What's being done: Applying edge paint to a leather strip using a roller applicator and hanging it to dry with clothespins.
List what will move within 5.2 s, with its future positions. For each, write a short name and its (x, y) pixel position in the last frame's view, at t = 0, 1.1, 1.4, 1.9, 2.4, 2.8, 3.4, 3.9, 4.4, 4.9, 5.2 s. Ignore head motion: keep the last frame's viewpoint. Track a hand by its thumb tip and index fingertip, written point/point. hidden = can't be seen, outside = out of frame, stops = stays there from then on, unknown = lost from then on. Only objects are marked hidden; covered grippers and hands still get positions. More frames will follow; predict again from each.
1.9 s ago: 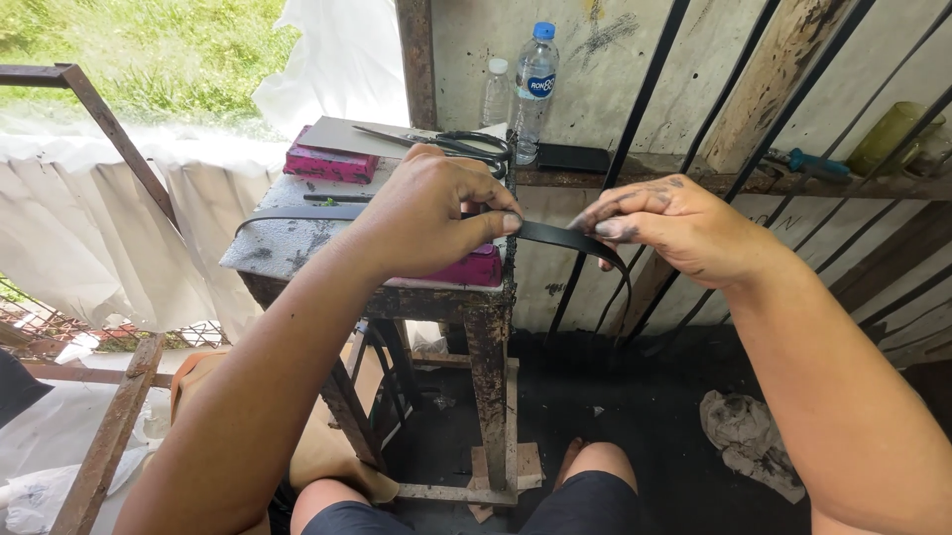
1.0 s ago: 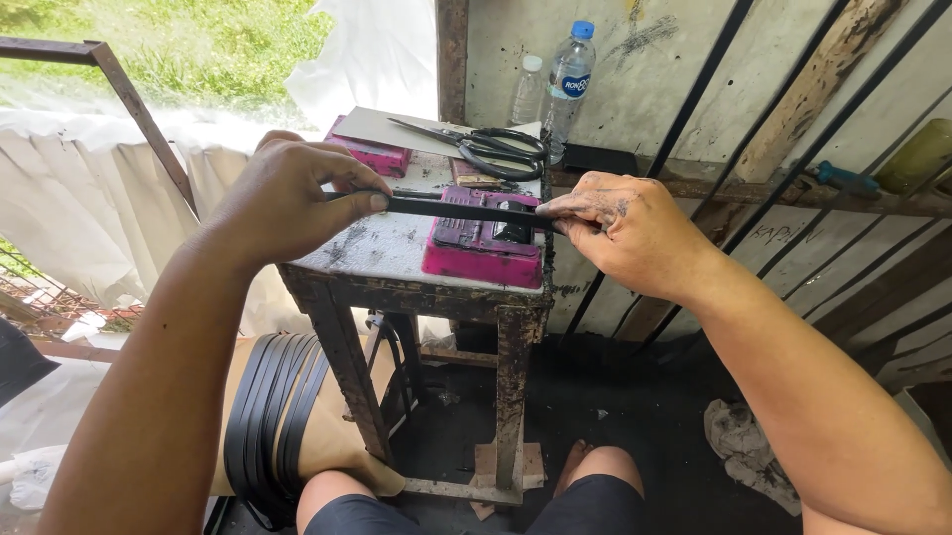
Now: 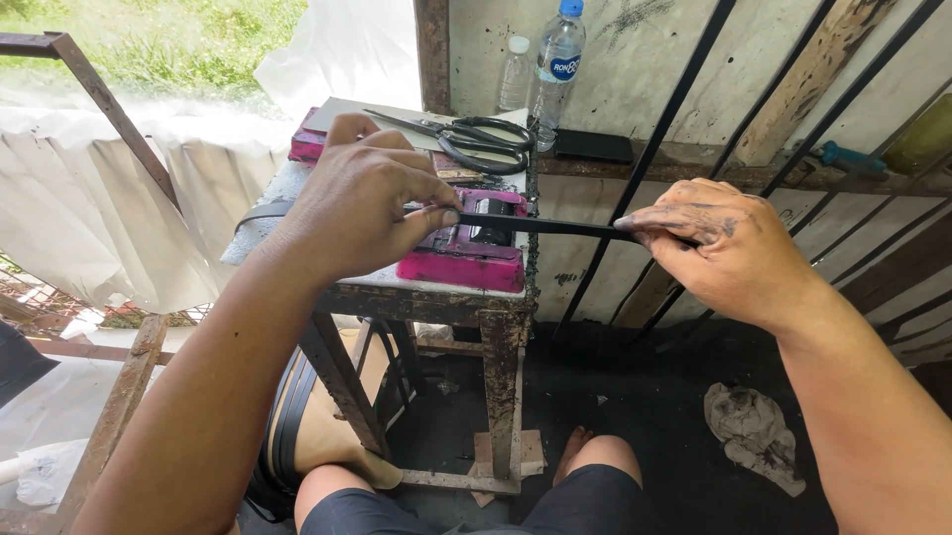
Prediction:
long black leather strip: (528, 224) (557, 220) (534, 221) (448, 214) (486, 220) (540, 224) (574, 225) (560, 227) (466, 213) (476, 216) (519, 218)
left hand: (460, 217)/(458, 207) (525, 210)/(517, 202) (521, 220)/(515, 209) (387, 213)/(384, 205) (427, 216)/(426, 210) (487, 222)/(482, 214) (519, 208)/(516, 204) (548, 223)/(542, 208) (398, 212)/(393, 201) (411, 213)/(411, 201) (455, 218)/(452, 205)
right hand: (644, 232)/(626, 228) (610, 218)/(586, 222) (558, 218)/(537, 212) (539, 220)/(517, 205) (577, 221)/(556, 216) (634, 226)/(613, 224) (653, 224)/(626, 225) (583, 224)/(555, 214) (555, 219)/(526, 209) (566, 221)/(530, 209) (603, 222)/(576, 211)

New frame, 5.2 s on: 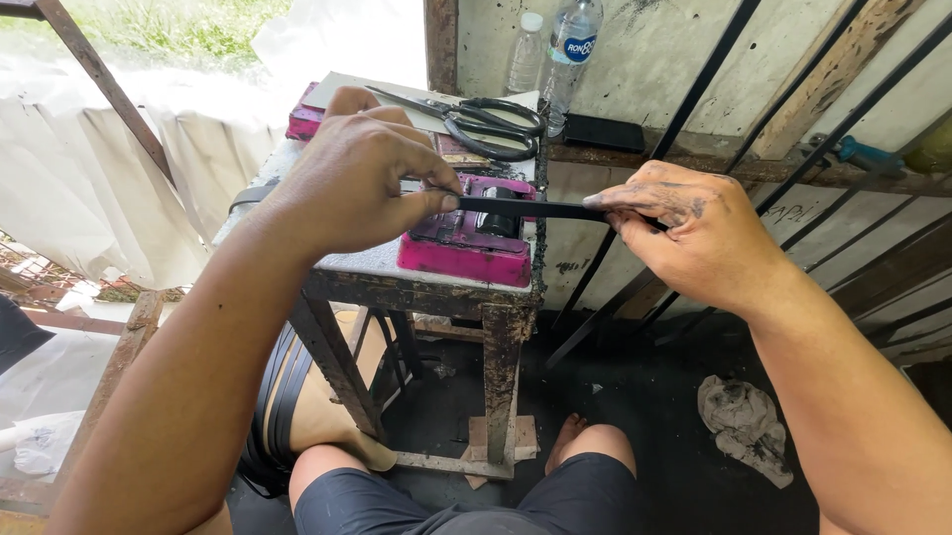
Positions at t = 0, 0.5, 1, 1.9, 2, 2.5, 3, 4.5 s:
long black leather strip: (528, 208) (578, 216) (583, 216) (473, 202) (471, 202) (538, 210) (584, 215) (466, 201)
left hand: (461, 205)/(459, 192) (516, 210)/(512, 198) (539, 202)/(534, 192) (410, 197)/(408, 181) (411, 197)/(408, 180) (472, 208)/(472, 192) (520, 210)/(519, 198) (395, 195)/(395, 181)
right hand: (616, 215)/(589, 202) (667, 222)/(637, 216) (639, 210)/(610, 210) (550, 212)/(530, 197) (548, 210)/(523, 197) (610, 212)/(586, 200) (657, 220)/(634, 213) (549, 211)/(527, 200)

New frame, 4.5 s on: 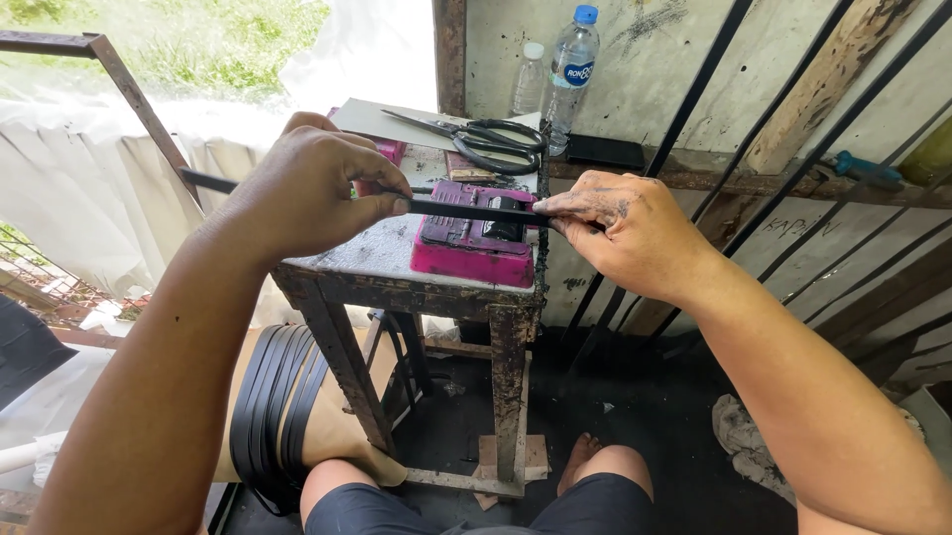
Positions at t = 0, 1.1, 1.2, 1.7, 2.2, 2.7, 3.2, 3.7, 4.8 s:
long black leather strip: (476, 213) (584, 228) (587, 229) (591, 223) (541, 222) (491, 210) (487, 208) (463, 209) (579, 221)
left hand: (411, 207)/(411, 195) (513, 221)/(505, 210) (513, 219)/(510, 206) (549, 209)/(542, 201) (492, 228)/(496, 208) (414, 208)/(408, 180) (402, 198)/(403, 181) (379, 204)/(381, 189) (503, 218)/(500, 205)
right hand: (553, 220)/(533, 211) (653, 233)/(632, 227) (656, 237)/(639, 232) (631, 216)/(604, 223) (587, 226)/(564, 221) (572, 219)/(545, 209) (571, 214)/(547, 206) (550, 220)/(521, 208) (669, 228)/(642, 216)

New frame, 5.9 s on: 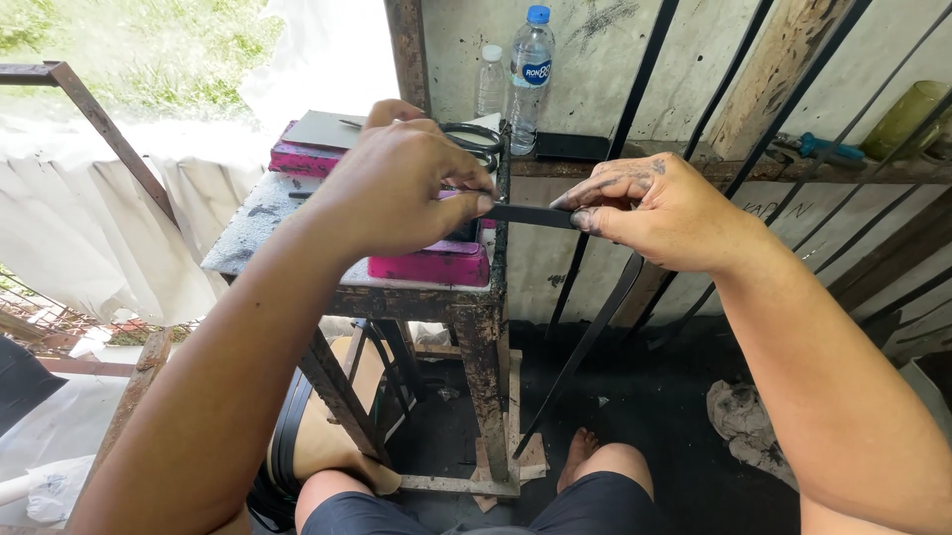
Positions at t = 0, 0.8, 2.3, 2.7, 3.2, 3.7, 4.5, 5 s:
long black leather strip: (535, 215) (455, 213) (557, 215) (578, 215) (606, 232) (618, 242) (660, 247) (856, 227)
left hand: (492, 198)/(495, 194) (379, 207)/(382, 199) (477, 215)/(474, 202) (499, 217)/(495, 202) (523, 220)/(520, 211) (529, 220)/(528, 223) (605, 178)/(609, 183) (841, 132)/(840, 141)
right hand: (580, 217)/(555, 209) (531, 216)/(507, 206) (643, 212)/(625, 206) (666, 213)/(649, 210) (695, 239)/(674, 230) (704, 261)/(681, 253) (715, 295)/(706, 282) (867, 265)/(854, 241)

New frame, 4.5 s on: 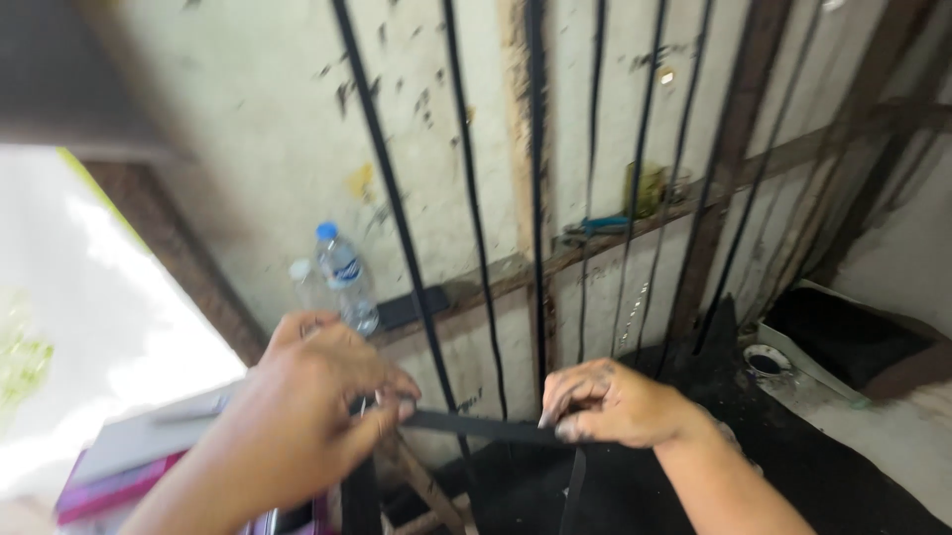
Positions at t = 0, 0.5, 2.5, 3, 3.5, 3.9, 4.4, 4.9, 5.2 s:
long black leather strip: (488, 428) (611, 353) outside outside outside outside outside outside outside
left hand: (407, 408)/(415, 406) (561, 295)/(565, 301) unknown
right hand: (557, 435)/(545, 426) (638, 370)/(622, 352) outside outside outside outside unknown

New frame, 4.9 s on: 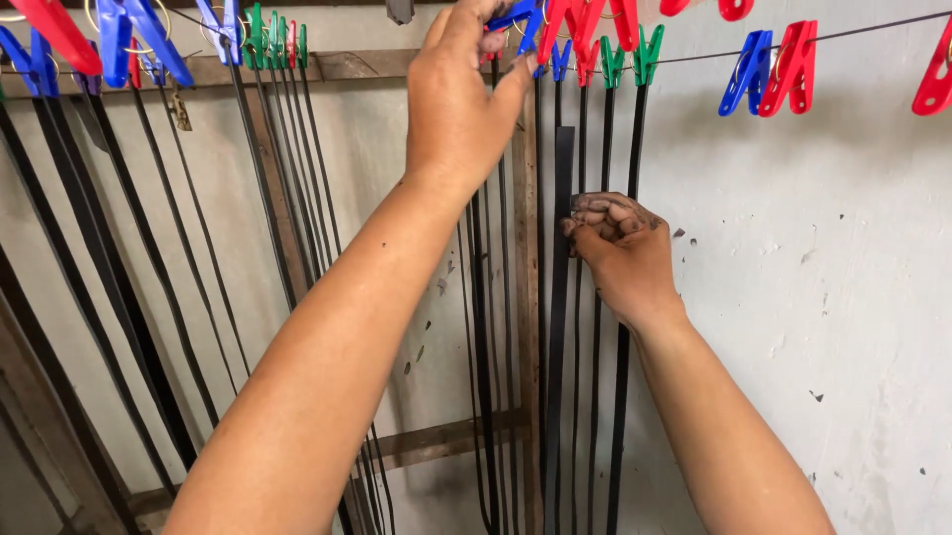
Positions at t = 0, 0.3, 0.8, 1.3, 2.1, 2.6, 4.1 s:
long black leather strip: (558, 334) (555, 322) (570, 307) (571, 305) (569, 308) (561, 309) (519, 322)
blue plastic clothespin: (519, 21) (526, 12) (529, 35) (529, 46) (530, 51) (532, 52) hidden
left hand: (529, 63)/outside (512, 38)/(518, 1) (502, 14)/(481, 26) (506, 25)/(498, 32) (503, 29)/(490, 50) (497, 35)/(499, 43) (442, 227)/(488, 148)
right hand: (579, 227)/(573, 209) (562, 203)/(563, 190) (577, 165)/(578, 144) (580, 162)/(578, 135) (574, 158)/(571, 131) (569, 162)/(571, 121) (540, 168)/(531, 124)

